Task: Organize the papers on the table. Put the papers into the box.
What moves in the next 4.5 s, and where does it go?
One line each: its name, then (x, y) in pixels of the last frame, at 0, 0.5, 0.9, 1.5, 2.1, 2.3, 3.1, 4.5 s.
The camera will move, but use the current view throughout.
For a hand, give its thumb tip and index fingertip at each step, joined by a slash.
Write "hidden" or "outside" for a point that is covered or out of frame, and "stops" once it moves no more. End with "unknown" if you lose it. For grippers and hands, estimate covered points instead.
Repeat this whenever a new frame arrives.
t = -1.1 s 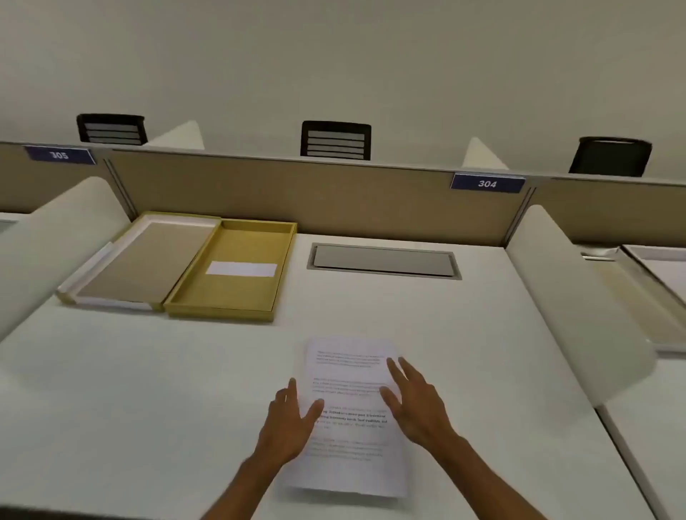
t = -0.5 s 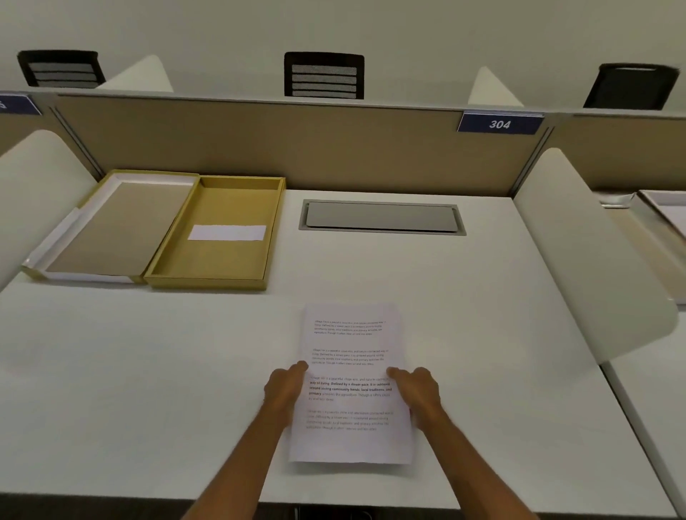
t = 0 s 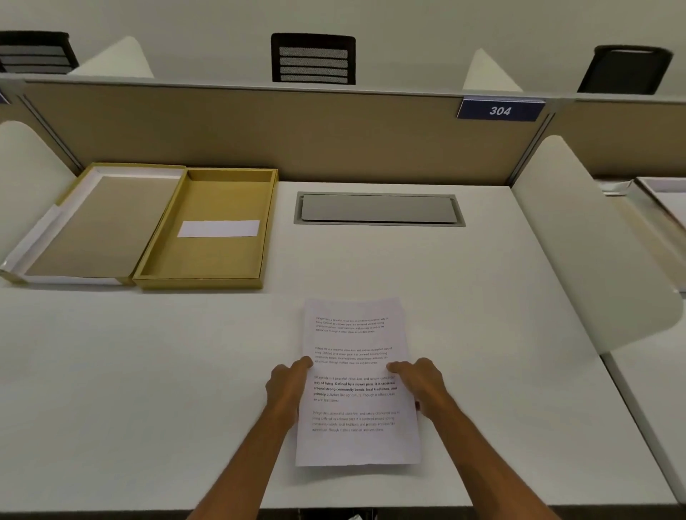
stack of printed white papers: (356, 380) (357, 378) (352, 329) (357, 341) (356, 337) (353, 338) (356, 335) (353, 341)
left hand: (310, 363)/(306, 376) (316, 369)/(316, 370) (304, 345)/(303, 326) (297, 357)/(297, 327) (305, 315)/(295, 302) (301, 308)/(297, 302) (288, 293)/(299, 295) (279, 348)/(283, 328)
right hand: (388, 368)/(399, 372) (390, 372)/(388, 365) (394, 343)/(397, 315) (394, 349)/(394, 323) (388, 347)/(406, 322) (380, 349)/(411, 320) (426, 293)/(424, 319) (409, 353)/(410, 323)

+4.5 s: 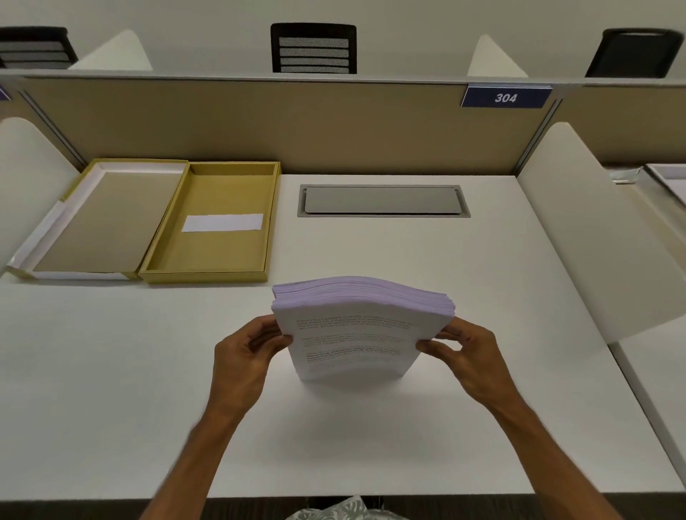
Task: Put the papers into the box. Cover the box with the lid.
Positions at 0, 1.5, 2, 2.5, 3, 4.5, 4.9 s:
stack of printed white papers: (359, 332) (213, 240) (218, 215) (224, 220) (219, 224) (219, 224) hidden
yellow box lid with white panel: (104, 220) (104, 220) (104, 220) (104, 220) (104, 220) (181, 191) (217, 212)
left hand: (285, 340)/(289, 319) (166, 206)/(167, 208) (183, 187)/(182, 191) (190, 192)/(187, 198) (147, 189)/(152, 193) (144, 272)/(126, 249) (162, 281)/(158, 258)
right hand: (416, 343)/(417, 313) (251, 210)/(262, 200) (247, 189)/(256, 184) (255, 196)/(264, 191) (248, 195)/(254, 199) (174, 160)/(162, 171) (227, 214)/(247, 223)

